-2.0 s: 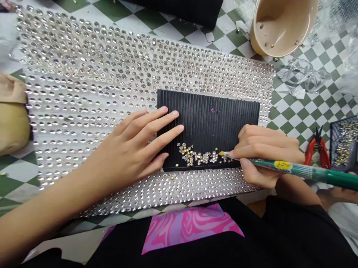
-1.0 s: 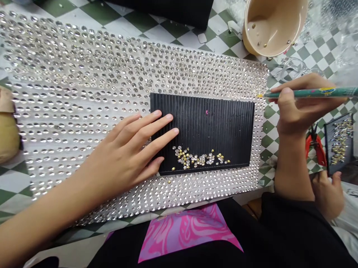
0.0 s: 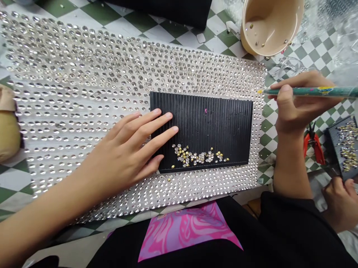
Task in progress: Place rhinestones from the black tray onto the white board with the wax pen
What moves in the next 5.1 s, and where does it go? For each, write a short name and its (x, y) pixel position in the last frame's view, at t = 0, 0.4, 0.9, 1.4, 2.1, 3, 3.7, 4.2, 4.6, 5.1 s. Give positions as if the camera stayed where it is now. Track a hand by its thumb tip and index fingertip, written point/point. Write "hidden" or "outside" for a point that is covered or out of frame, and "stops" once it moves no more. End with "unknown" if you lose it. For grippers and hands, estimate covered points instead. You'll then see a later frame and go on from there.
green wax pen with yellow tip: (313, 92) (317, 91) (314, 92) (311, 92) (311, 95) (263, 169) (311, 92) (309, 93) (268, 168) (268, 172)
right hand: (280, 92)/(270, 95) (282, 90)/(273, 93) (278, 92)/(267, 95) (278, 90)/(268, 94) (276, 92)/(267, 96) (218, 157)/(211, 167) (281, 84)/(272, 87) (277, 83)/(265, 87) (223, 154)/(214, 162) (224, 158)/(217, 169)

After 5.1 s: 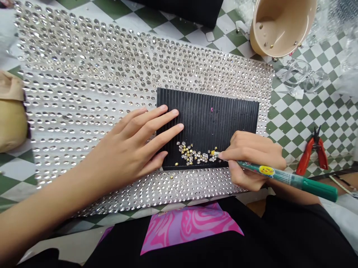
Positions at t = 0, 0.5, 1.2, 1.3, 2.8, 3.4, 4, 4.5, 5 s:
green wax pen with yellow tip: (274, 173) (276, 173) (336, 94) (330, 92) (327, 82) (323, 84) (304, 104) (290, 108) (290, 116)
left hand: (162, 147)/(186, 126) (162, 147)/(186, 126) (165, 149)/(184, 126) (164, 148)/(184, 125) (150, 155)/(176, 128) (156, 152)/(178, 125) (153, 154)/(177, 132) (155, 153)/(179, 128) (162, 150)/(179, 133)
right hand: (228, 157)/(221, 168) (228, 155)/(221, 165) (309, 80)/(298, 84) (296, 82)/(287, 84) (290, 80)/(295, 61) (288, 83)/(296, 63) (257, 99)/(253, 87) (248, 101)/(240, 96) (251, 113)/(241, 102)

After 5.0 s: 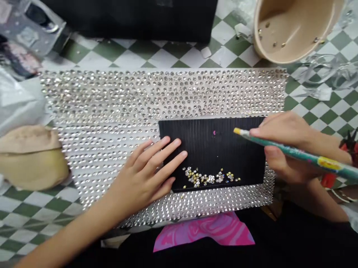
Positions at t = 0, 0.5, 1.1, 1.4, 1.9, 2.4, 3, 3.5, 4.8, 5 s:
green wax pen with yellow tip: (302, 156) (245, 198) (318, 146) (317, 130) (314, 130) (312, 151) (238, 204) (240, 201) (328, 130) (337, 123)
right hand: (256, 140)/(243, 135) (207, 183)/(195, 181) (272, 128)/(262, 118) (270, 114)/(257, 110) (268, 114)/(256, 111) (228, 156)/(225, 137) (204, 187)/(188, 188) (206, 184)/(189, 188) (275, 115)/(260, 113) (284, 117)/(270, 113)

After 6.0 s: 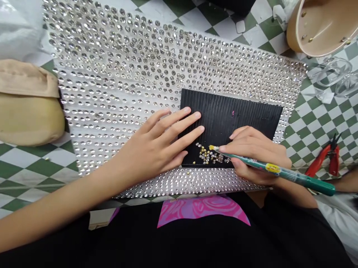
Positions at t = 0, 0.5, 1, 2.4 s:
green wax pen with yellow tip: (272, 168) (337, 118) (330, 121) (339, 113)
right hand: (225, 158)/(216, 156) (302, 101)/(293, 92) (293, 103)/(285, 95) (313, 98)/(324, 76)

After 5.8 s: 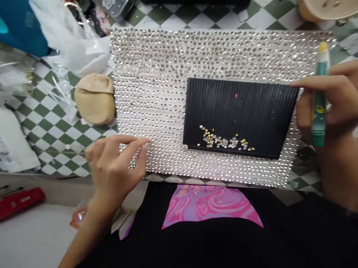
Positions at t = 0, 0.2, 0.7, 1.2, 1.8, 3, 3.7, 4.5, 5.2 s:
green wax pen with yellow tip: (321, 95) (337, 93) outside (350, 63) (345, 73) (315, 76) (312, 77) (312, 78) outside
left hand: (140, 148)/(148, 140) (156, 121)/(170, 110) (269, 78)/(268, 68) (277, 69)/(261, 71) (322, 58)/(274, 73) (260, 67)/(282, 60) (258, 69)/(279, 72) (260, 67)/(289, 68) (275, 58)/(270, 76)
right hand: (303, 84)/(292, 80) (320, 87)/(304, 75) (331, 77)/(323, 55) (326, 68)/(316, 51) (296, 77)/(302, 67) (279, 76)/(280, 69) (275, 75)/(278, 74) (278, 78)/(278, 75) (327, 62)/(335, 25)

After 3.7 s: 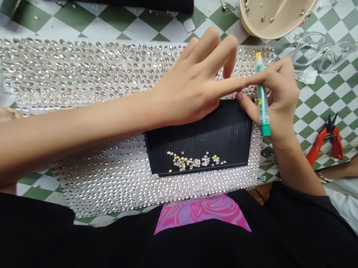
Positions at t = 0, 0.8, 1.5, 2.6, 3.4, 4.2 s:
green wax pen with yellow tip: (262, 95) (262, 95) (292, 90) (265, 85) (268, 83) (266, 85)
left hand: (215, 86)/(235, 86) (216, 85)/(243, 82) (227, 81)/(229, 89) (230, 83)/(237, 85) (223, 84)/(238, 84) (224, 84)/(237, 87)
right hand: (231, 92)/(234, 89) (234, 94)/(234, 90) (270, 86)/(270, 56) (229, 101)/(243, 79) (230, 100)/(247, 81) (231, 101)/(244, 83)

